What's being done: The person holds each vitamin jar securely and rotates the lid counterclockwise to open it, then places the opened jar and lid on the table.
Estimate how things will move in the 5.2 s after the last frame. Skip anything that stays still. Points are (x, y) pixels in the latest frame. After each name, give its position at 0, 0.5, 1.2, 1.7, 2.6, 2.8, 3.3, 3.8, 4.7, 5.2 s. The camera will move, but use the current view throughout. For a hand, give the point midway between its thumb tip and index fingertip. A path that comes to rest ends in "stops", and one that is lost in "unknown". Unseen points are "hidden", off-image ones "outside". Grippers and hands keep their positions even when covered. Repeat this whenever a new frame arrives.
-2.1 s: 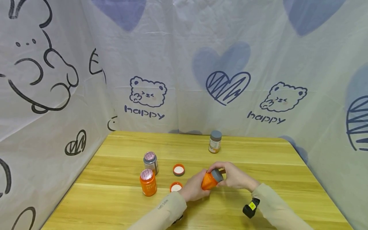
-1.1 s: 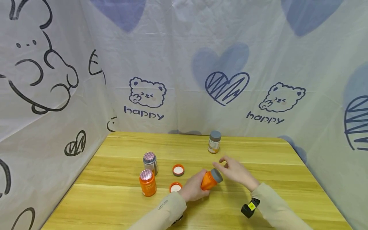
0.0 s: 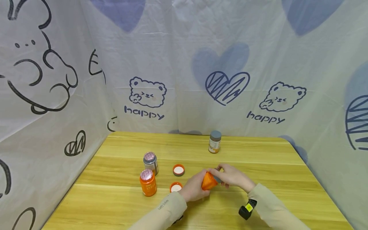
orange vitamin jar: (209, 181) (209, 182) (209, 181) (209, 180) (207, 179) (207, 179) (207, 178) (209, 177) (203, 159) (202, 161)
gray lid with orange rim: (217, 177) (217, 173) (217, 170) (219, 167) (221, 167) (223, 168) (224, 167) (227, 164) (228, 163) (226, 166)
left hand: (209, 180) (208, 180) (208, 181) (208, 181) (206, 179) (206, 180) (206, 179) (210, 179) (205, 156) (202, 158)
right hand: (209, 169) (210, 168) (212, 167) (212, 164) (216, 164) (218, 164) (219, 161) (222, 159) (223, 158) (221, 162)

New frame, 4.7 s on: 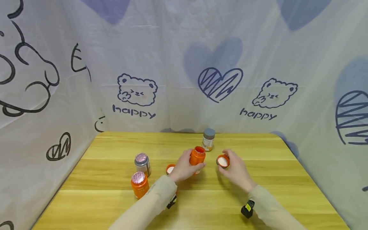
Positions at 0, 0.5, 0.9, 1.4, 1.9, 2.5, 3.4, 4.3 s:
orange vitamin jar: (197, 158) (196, 160) (198, 163) stops
gray lid with orange rim: (223, 162) (220, 165) (220, 167) (221, 170) (222, 170) (223, 171) (224, 172) (225, 174)
left hand: (199, 155) (196, 157) (197, 160) (193, 151) (197, 159) (198, 164) (198, 165) (189, 141)
right hand: (217, 157) (215, 160) (215, 162) (215, 163) (217, 167) (218, 168) (220, 169) (214, 139)

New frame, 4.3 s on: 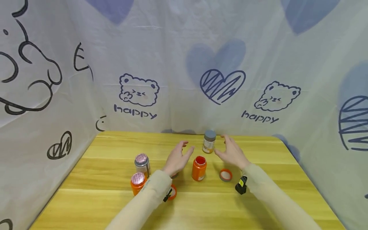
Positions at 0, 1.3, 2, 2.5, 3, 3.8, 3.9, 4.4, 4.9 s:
silver vitamin jar with gray lid: (209, 142) (209, 142) (212, 142) (213, 138) (214, 139) (207, 165) (207, 169) (207, 183) (202, 189)
left hand: (190, 143) (186, 150) (187, 149) (191, 145) (193, 143) (205, 163) (206, 167) (207, 184) (200, 187)
right hand: (215, 141) (206, 134) (210, 134) (212, 131) (215, 132) (210, 155) (209, 159) (206, 175) (203, 178)

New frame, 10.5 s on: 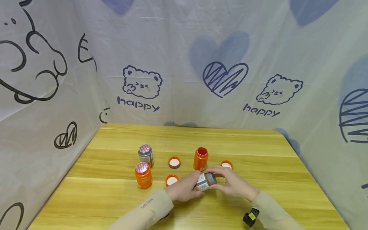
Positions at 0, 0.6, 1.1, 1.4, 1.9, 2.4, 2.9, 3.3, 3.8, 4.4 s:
right hand: (204, 176) (202, 175) (201, 173) stops

